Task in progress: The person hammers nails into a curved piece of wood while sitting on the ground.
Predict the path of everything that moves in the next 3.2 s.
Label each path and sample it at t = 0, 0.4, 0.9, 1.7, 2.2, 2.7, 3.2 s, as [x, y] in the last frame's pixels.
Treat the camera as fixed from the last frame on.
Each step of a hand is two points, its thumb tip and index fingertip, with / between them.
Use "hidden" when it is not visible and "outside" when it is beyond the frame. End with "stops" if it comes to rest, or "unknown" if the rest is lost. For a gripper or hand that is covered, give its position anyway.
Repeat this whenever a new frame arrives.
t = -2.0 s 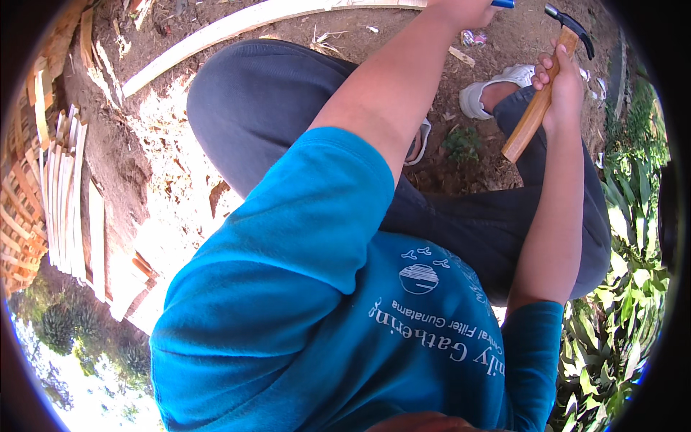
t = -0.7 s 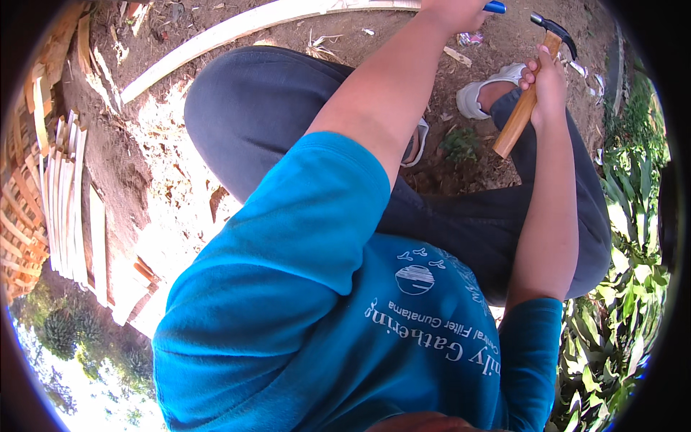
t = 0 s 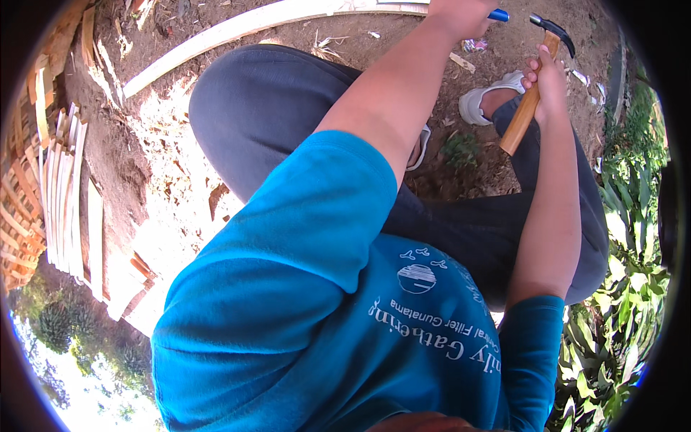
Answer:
claw hammer with wooden handle: [538, 78] [537, 78] [538, 83] [609, 93] [582, 102] [574, 103] [569, 103]
blue-handled chisel: [445, 6] [444, 6] [445, 7] [454, 1] outside outside outside
left hand: [486, 17]/[487, 13] [487, 16]/[490, 12] [487, 18]/[485, 13] outside [493, 3]/outside outside outside
right hand: [533, 44]/[531, 51] [541, 45]/[532, 42] [531, 48]/[527, 54] [615, 52]/[598, 37] [585, 59]/[572, 50] [578, 59]/[565, 51] [570, 60]/[561, 57]

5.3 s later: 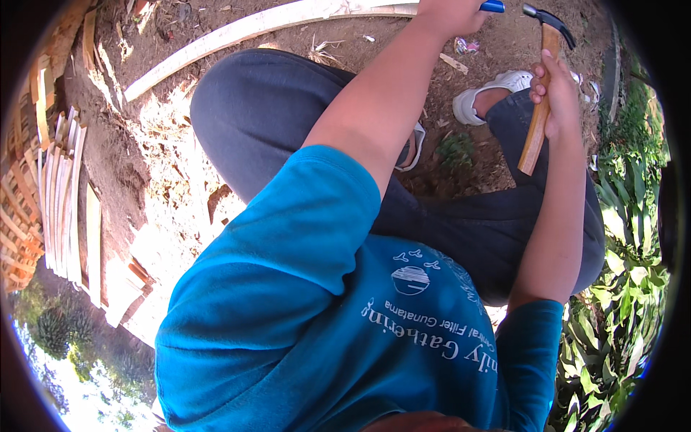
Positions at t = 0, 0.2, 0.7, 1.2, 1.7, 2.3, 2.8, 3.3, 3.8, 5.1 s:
claw hammer with wooden handle: [544, 86] [531, 89] [548, 80] [520, 85] [523, 79] [528, 78] [536, 77] [546, 87] [541, 95] [563, 77]
blue-handled chisel: [443, 3] [437, 4] [437, 5] [425, 3] [434, 5] [428, 7] [443, 3] [455, 5] [454, 9] outside
left hand: [480, 11]/[480, 2] [477, 12]/[477, 2] [474, 9]/[477, 2] [467, 7]/[467, 0] [471, 8]/[472, 2] [465, 11]/[464, 4] [482, 9]/outside [498, 17]/[493, 8] [491, 18]/[488, 12] [505, 9]/outside
right hand: [542, 52]/[542, 58] [536, 52]/[536, 58] [546, 48]/[546, 55] [517, 47]/[518, 54] [522, 47]/[522, 52] [521, 46]/[520, 50] [535, 43]/[534, 48] [548, 53]/[546, 58] [542, 61]/[541, 68] [572, 48]/[570, 51]

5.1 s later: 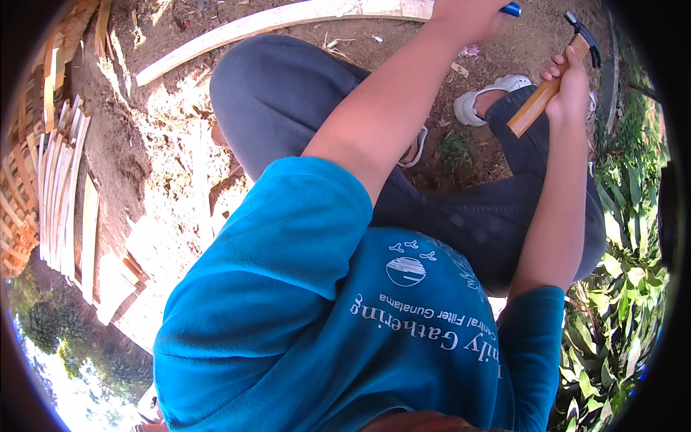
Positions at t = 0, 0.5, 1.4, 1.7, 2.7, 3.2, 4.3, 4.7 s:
claw hammer with wooden handle: [557, 76] [556, 76] [548, 81] [547, 80] [536, 100] [542, 95] [541, 91] [528, 90]
blue-handled chisel: [466, 3] [464, 28] [459, 13] [462, 13] [460, 15] [463, 17] [460, 19] [454, 19]
left hand: [503, 13]/[508, 2] [506, 49]/[506, 40] [499, 25]/[495, 22] [505, 25]/[500, 20] [500, 27]/[496, 24] [498, 27]/[495, 23] [491, 27]/[489, 25] [482, 27]/[481, 26]
right hand: [565, 48]/[563, 51] [563, 43]/[560, 46] [554, 49]/[552, 53] [552, 50]/[550, 53] [540, 66]/[539, 74] [540, 62]/[541, 69] [542, 58]/[543, 64] [525, 57]/[527, 64]

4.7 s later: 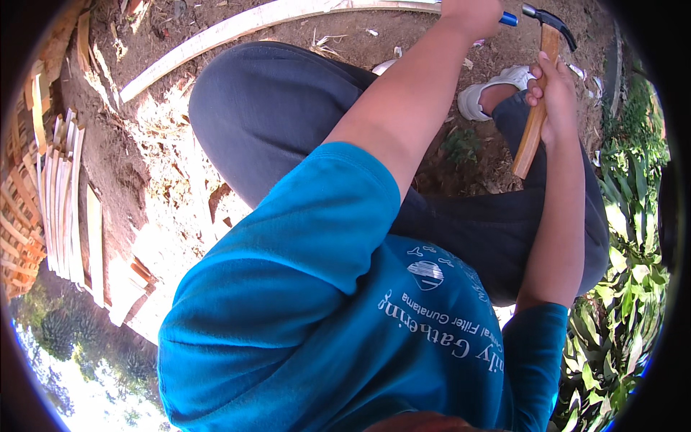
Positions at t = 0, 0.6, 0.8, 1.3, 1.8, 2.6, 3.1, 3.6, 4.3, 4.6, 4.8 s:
claw hammer with wooden handle: [542, 91] [543, 84] [563, 86] [573, 90] [562, 94] [560, 86] [556, 84] [544, 89] [544, 83] [549, 83] [532, 86]
blue-handled chisel: [458, 6] [453, 6] [453, 3] [464, 0] [460, 0] [459, 1] [453, 2] outside outside [447, 2] [440, 2]
left hand: [490, 16]/[488, 14] [482, 13]/[480, 12] [487, 14]/[482, 12] [506, 14]/[503, 8] [501, 14]/[498, 10] [494, 13]/[490, 11] [489, 14]/[485, 11] [490, 11]/[486, 9] [487, 12]/[481, 9] [483, 13]/[477, 10] [478, 11]/[474, 10]
right hand: [540, 55]/[541, 62] [541, 49]/[541, 55] [570, 52]/[569, 55] [577, 57]/[575, 61] [565, 59]/[563, 65] [558, 53]/[556, 58] [552, 48]/[553, 56] [547, 52]/[547, 59] [542, 48]/[542, 55] [540, 49]/[540, 54] [535, 49]/[535, 54]

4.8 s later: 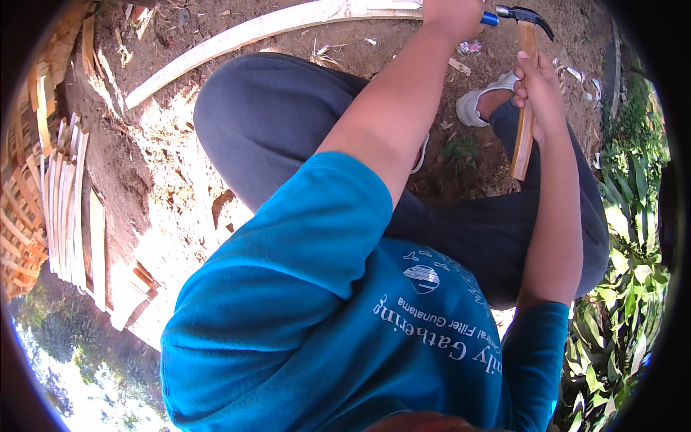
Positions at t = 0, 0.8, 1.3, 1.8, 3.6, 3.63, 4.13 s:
claw hammer with wooden handle: [528, 90] [540, 84] [595, 90] [610, 138] [624, 155] stops
blue-handled chisel: [436, 9] [427, 7] [517, 41] [525, 78] [533, 103] [533, 103] [531, 98]
left hand: [474, 17]/[470, 16] [464, 16]/[462, 14] [554, 59]/[551, 18] [308, 26]/outside outside outside outside
right hand: [530, 52]/[530, 57] [541, 48]/[540, 54] [580, 41]/[580, 38] [592, 98]/[600, 82] [605, 145]/[606, 131] [605, 144]/[606, 131] [602, 136]/[605, 125]

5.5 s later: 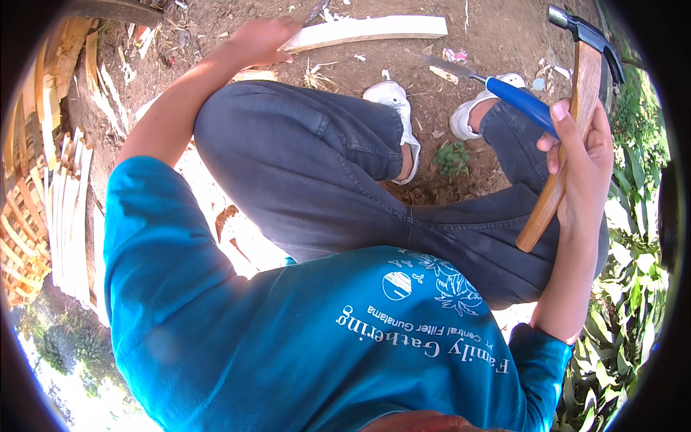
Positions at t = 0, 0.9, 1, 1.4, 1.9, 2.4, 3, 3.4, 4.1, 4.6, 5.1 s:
claw hammer with wooden handle: [580, 121] [535, 97] [550, 103] [537, 112] [529, 112] [526, 113] [550, 82] [545, 103] [594, 159] [640, 211] [632, 215]
blue-handled chisel: [492, 84] [396, 29] [386, 24] [348, 12] [352, 12] [351, 14] [349, 14] [352, 10] [537, 103] [595, 133] [635, 165]
long curved pale wood strip: [292, 41] [286, 42] [286, 42] [286, 42] [286, 42] [286, 42] [286, 42] [286, 42] [286, 42] [348, 26] [348, 28]
left hand: [289, 57]/[298, 28] [477, 25]/[482, 3] outside outside outside outside outside outside [350, 59]/[361, 19] [389, 41]/[408, 28] [413, 50]/[428, 37]
right hand: [557, 104]/[562, 94] [536, 27]/[525, 26] [556, 40]/[537, 39] [544, 55]/[523, 58] [531, 55]/[513, 64] [524, 59]/[509, 63] [534, 37]/[533, 5] [534, 60]/[531, 34] [577, 95]/[593, 62] unknown

